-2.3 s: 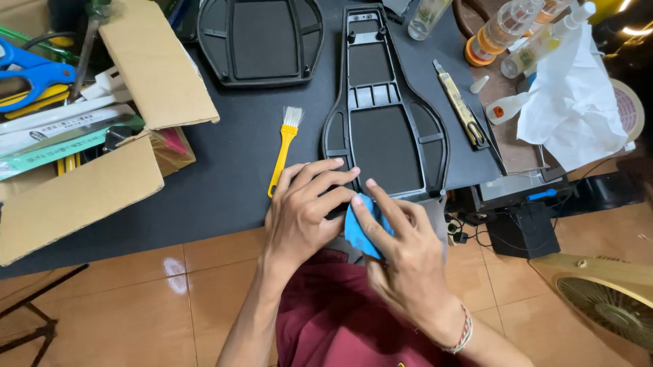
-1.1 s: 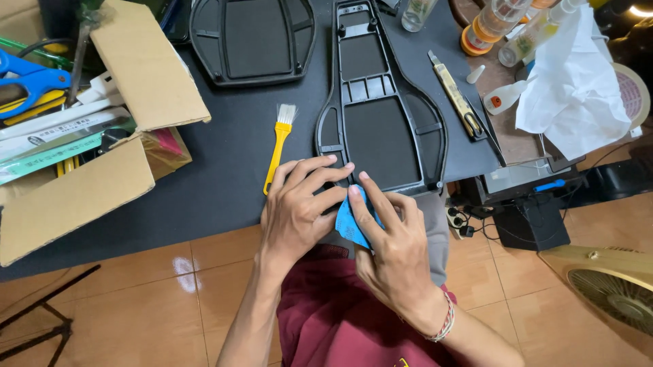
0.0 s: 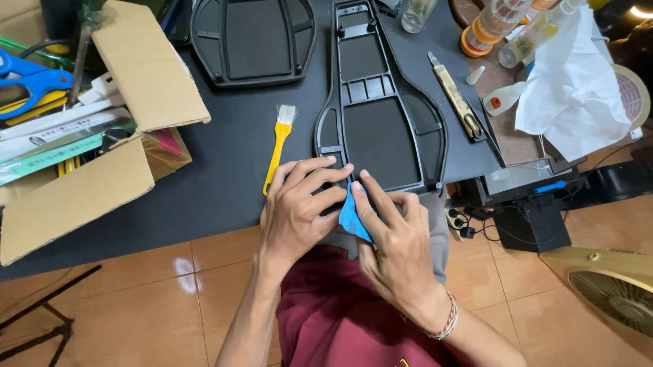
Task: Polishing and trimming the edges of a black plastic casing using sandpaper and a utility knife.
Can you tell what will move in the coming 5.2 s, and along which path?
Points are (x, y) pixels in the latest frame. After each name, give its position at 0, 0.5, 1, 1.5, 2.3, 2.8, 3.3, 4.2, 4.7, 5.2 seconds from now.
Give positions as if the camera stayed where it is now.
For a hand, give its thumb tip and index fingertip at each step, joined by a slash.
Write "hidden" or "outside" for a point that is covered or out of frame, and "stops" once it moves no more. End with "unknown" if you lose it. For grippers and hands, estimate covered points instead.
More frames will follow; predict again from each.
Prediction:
black plastic casing with mesh panels: (373, 114) (373, 115) (377, 115) (388, 112) (382, 112) (390, 109) (379, 90) (380, 81) (380, 82) (370, 84)
blue-backed gray sandpaper piece: (353, 217) (408, 212) (484, 184) (506, 178) (443, 206) (453, 209) (481, 160) (443, 138) stops
pale yellow utility knife: (456, 97) (456, 97) (456, 97) (456, 97) (456, 97) (456, 97) (456, 97) (441, 71) (450, 61) (430, 139)
left hand: (351, 196)/(348, 198) (365, 210)/(350, 198) (358, 195)/(357, 201) (391, 183)/(393, 185) (413, 188)/(424, 189) (426, 192)/(427, 188) (411, 174)/(411, 165) (424, 164)/(415, 151) (411, 162)/(391, 144) (405, 170)/(385, 157)
right hand: (372, 228)/(354, 184) (401, 216)/(381, 194) (470, 184)/(454, 170) (487, 177)/(477, 173) (455, 206)/(433, 174) (457, 212)/(435, 186) (475, 144)/(492, 134) (453, 88)/(452, 76) (467, 62)/(460, 61) (432, 134)/(409, 129)

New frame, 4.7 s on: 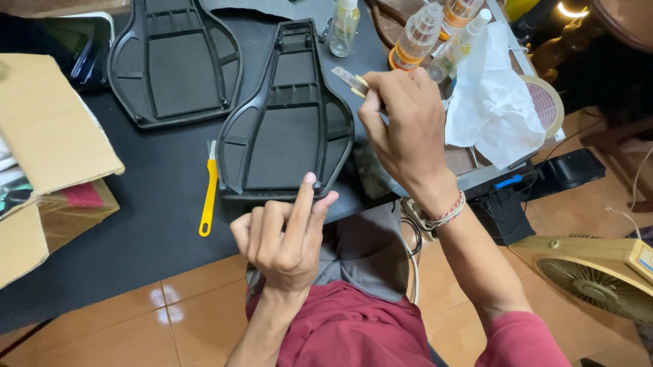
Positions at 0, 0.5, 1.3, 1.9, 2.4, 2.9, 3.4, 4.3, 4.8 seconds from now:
black plastic casing with mesh panels: (290, 118) (285, 119) (279, 117) stops
pale yellow utility knife: (363, 90) (346, 170) (367, 188) (332, 188) (332, 190) (335, 200) stops
left hand: (331, 195)/(310, 178) (332, 200)/(309, 190) (332, 196)/(304, 186) (326, 202)/(298, 180) (328, 205)/(300, 181) (301, 192)/(306, 184) (308, 189)/(312, 185) (316, 183)/(311, 194) (313, 183)/(316, 189)
right hand: (376, 91)/(369, 91) (343, 167)/(323, 163) (362, 190)/(328, 166) (336, 190)/(309, 172) (343, 192)/(317, 167) (358, 200)/(321, 177) (355, 211)/(326, 178) (344, 212)/(333, 181) (347, 210)/(332, 182)

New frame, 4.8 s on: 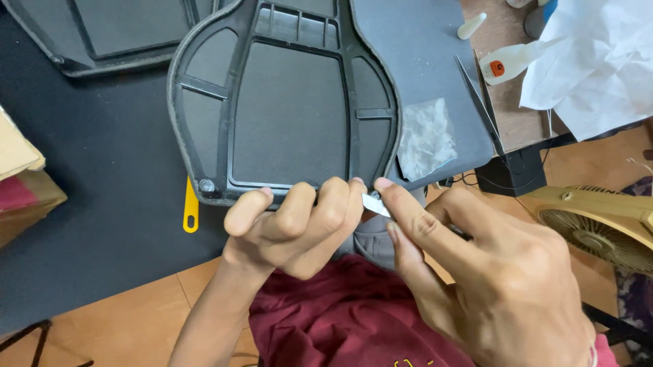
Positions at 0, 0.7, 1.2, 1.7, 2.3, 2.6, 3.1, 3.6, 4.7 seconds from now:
black plastic casing with mesh panels: (292, 73) (296, 72) (299, 74) (304, 75) (301, 74) (299, 74) (300, 74) (308, 75) (309, 76)
pale yellow utility knife: (386, 211) (400, 215) (394, 210) (411, 224) (390, 214) (392, 215) (390, 214) (391, 214) (388, 228)
left hand: (351, 186)/(352, 191) (358, 199)/(354, 190) (353, 196)/(356, 191) (382, 225)/(336, 189) (389, 233)/(334, 188) (377, 225)/(339, 196) (388, 231)/(336, 190) (388, 232)/(337, 192) (349, 218)/(352, 200)
right hand: (397, 225)/(380, 186) (421, 233)/(389, 182) (411, 231)/(382, 184) (431, 235)/(385, 194) (410, 222)/(356, 186) (413, 221)/(360, 191) (416, 214)/(355, 191) (417, 206)/(356, 200) (419, 244)/(367, 199)

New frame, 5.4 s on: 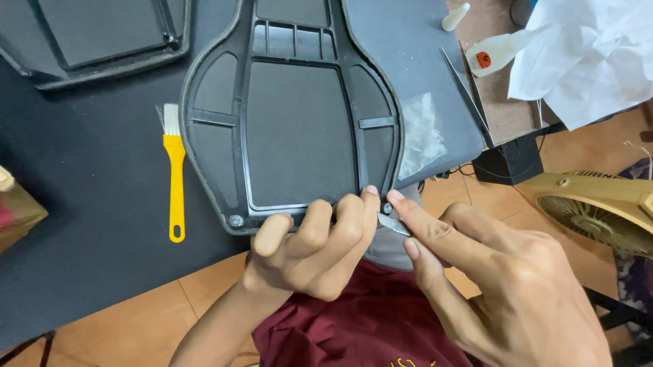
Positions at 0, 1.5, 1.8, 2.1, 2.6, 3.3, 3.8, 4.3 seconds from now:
black plastic casing with mesh panels: (295, 86) (285, 91) (262, 93) (256, 104) (263, 112) (271, 121) (279, 125) (282, 123)
pale yellow utility knife: (401, 228) (398, 230) (385, 224) (377, 246) (366, 265) (387, 276) (399, 281) (401, 280)
left hand: (371, 194)/(370, 199) (372, 237)/(339, 225) (358, 249)/(315, 235) (355, 269)/(300, 255) (355, 282)/(306, 269) (335, 292)/(324, 291) (333, 304)/(335, 291) (350, 293)/(335, 295)
right hand: (416, 249)/(395, 194) (417, 232)/(364, 211) (411, 214)/(346, 206) (406, 222)/(331, 221) (402, 243)/(321, 245) (422, 258)/(334, 267) (428, 266)/(340, 272) (433, 268)/(348, 274)

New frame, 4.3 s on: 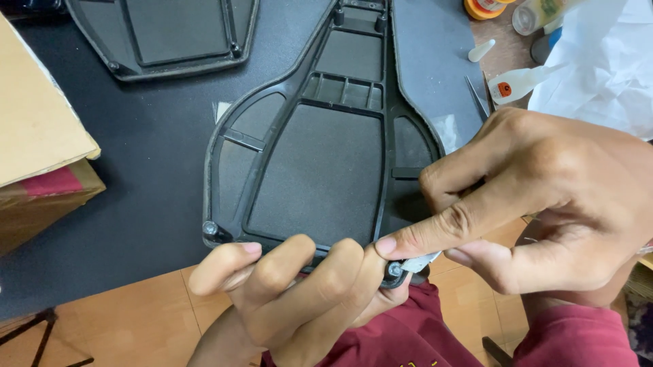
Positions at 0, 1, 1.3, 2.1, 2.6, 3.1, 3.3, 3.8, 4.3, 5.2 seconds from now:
black plastic casing with mesh panels: (334, 122) (334, 121) (333, 126) (355, 143) (370, 142) (383, 131) (388, 125) (397, 125) (398, 122) (340, 147)
pale yellow utility knife: (426, 259) (429, 259) (434, 263) (518, 290) (488, 279) (488, 243) (496, 221) (515, 255) (528, 249) (577, 198)
left hand: (379, 270)/(363, 274) (380, 269)/(362, 271) (394, 276)/(364, 277) (441, 236)/(427, 253) (445, 231)/(435, 243) (470, 237)/(440, 231) (461, 216)/(460, 208) (468, 241)/(462, 237) (471, 237)/(461, 233) (244, 276)/(261, 281)
right hand: (455, 250)/(380, 251) (454, 245)/(386, 252) (456, 254)/(387, 252) (519, 294)/(475, 266) (502, 287)/(454, 234) (495, 255)/(459, 221) (500, 228)/(466, 206) (507, 261)/(495, 230) (501, 264)/(488, 190) (519, 211)/(498, 113)

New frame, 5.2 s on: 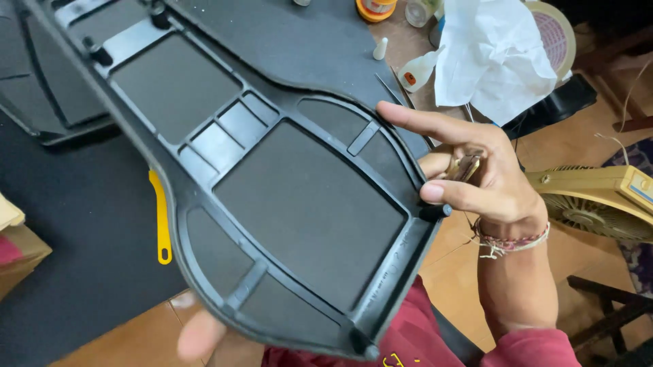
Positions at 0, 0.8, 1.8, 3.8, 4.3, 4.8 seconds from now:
black plastic casing with mesh panels: (255, 168) (268, 159) (321, 271) (314, 238) (315, 245) (311, 260)
pale yellow utility knife: (465, 168) (476, 103) (440, 123) hidden hidden (406, 197)
left hand: (201, 308)/(212, 309) (376, 317)/(374, 235) (367, 131)/(313, 138) (354, 183)/(243, 204) (350, 191)/(265, 210) (346, 213)/(278, 219)
right hand: (421, 191)/(386, 109) (433, 101)/(415, 70) (394, 136)/(388, 122) unknown

